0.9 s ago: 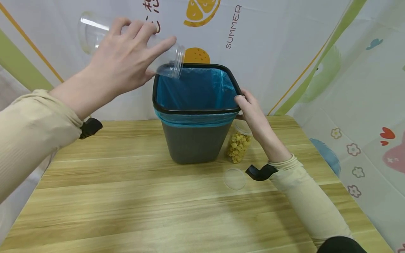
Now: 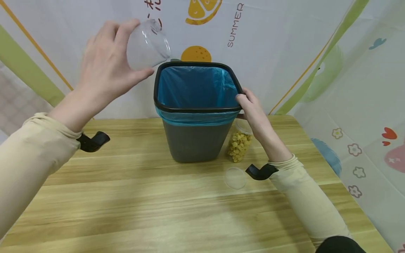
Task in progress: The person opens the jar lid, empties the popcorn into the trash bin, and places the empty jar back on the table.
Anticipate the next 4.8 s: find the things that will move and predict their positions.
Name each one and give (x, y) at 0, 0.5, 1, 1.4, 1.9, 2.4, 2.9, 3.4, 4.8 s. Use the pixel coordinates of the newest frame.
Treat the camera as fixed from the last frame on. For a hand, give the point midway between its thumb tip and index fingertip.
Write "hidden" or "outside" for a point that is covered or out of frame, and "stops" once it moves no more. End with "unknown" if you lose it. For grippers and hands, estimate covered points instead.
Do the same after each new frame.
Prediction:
empty clear plastic jar: (136, 53) (126, 68) (125, 84) (126, 98) (131, 113) (136, 124) (138, 127) (140, 130) (142, 133)
left hand: (141, 47) (126, 57) (122, 71) (122, 82) (126, 101) (131, 112) (133, 117) (135, 120) (136, 124)
right hand: (231, 93) (231, 92) (231, 92) (231, 91) (232, 91) (232, 92) (232, 91) (233, 90) (241, 87)

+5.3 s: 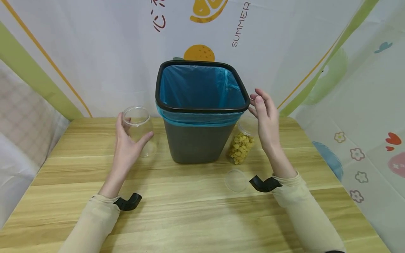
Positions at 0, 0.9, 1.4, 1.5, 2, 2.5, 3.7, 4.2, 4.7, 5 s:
clear jar of popcorn: (242, 143) (242, 143) (242, 143) (242, 143) (242, 143) (244, 143) (247, 146) (240, 151) (230, 156) (223, 159)
clear round jar lid: (248, 127) (248, 127) (248, 127) (248, 127) (248, 127) (252, 127) (259, 129) (253, 134) (246, 139) (239, 143)
left hand: (133, 123) (127, 120) (131, 120) (133, 120) (144, 124) (153, 129) (160, 133) (164, 135) (171, 139) (176, 143)
right hand: (254, 93) (253, 107) (248, 116) (246, 119) (245, 125) (245, 125) (248, 124) (241, 130) (234, 135) (229, 140)

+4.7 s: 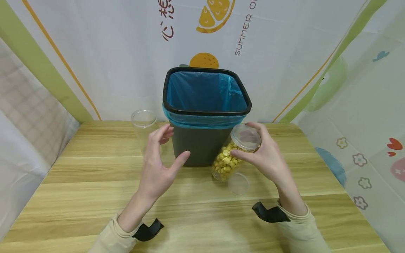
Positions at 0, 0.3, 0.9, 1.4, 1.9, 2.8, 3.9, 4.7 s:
clear jar of popcorn: (232, 155) (225, 158) (216, 162) (209, 160) (206, 161) (203, 162) (198, 161) (197, 161)
clear round jar lid: (246, 137) (240, 140) (233, 144) (229, 146) (225, 148) (223, 151) (222, 156) (222, 155)
left hand: (176, 139) (181, 142) (196, 152) (202, 158) (205, 162) (202, 162) stops
right hand: (236, 137) (231, 141) (224, 144) (220, 147) (215, 150) stops

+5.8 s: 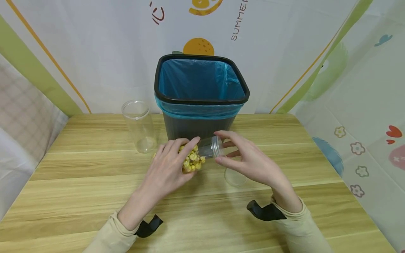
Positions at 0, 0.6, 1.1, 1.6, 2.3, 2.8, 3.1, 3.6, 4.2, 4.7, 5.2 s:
clear round jar lid: (218, 149) (218, 150) (217, 150) (218, 150) (217, 150) (217, 150) (218, 150) (219, 150) (220, 149) (224, 149) (227, 149)
right hand: (212, 147) (212, 143) (212, 147) (216, 139) (212, 146) (214, 149) (214, 150) (216, 152) (217, 152) (221, 150) (224, 149)

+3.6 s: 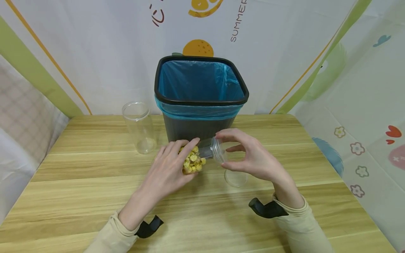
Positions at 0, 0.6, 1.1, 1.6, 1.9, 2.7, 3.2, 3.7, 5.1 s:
clear round jar lid: (219, 150) (220, 150) (224, 150) (227, 149) (229, 151) (248, 156) (257, 161) (260, 166) (257, 170)
right hand: (215, 152) (217, 153) (220, 151) (224, 150) (227, 151) (243, 156) (250, 159) (252, 165) (248, 164)

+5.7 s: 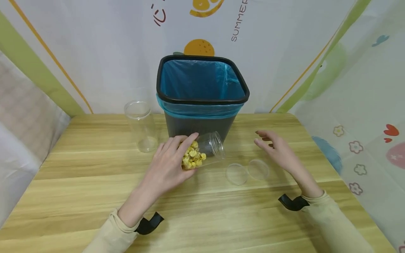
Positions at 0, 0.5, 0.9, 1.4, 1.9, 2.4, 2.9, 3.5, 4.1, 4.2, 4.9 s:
clear jar of popcorn: (192, 153) (192, 154) (192, 153) (189, 151) (188, 149) (185, 144) (180, 137) (174, 124) (160, 100) (158, 97) (154, 70)
left hand: (195, 153) (193, 154) (194, 153) (190, 151) (189, 149) (186, 144) (182, 137) (175, 123) (160, 99) (158, 96) (153, 71)
right hand: (253, 136) (258, 117) (256, 102) (252, 87) (247, 81) (242, 80) (236, 84) (235, 87) stops

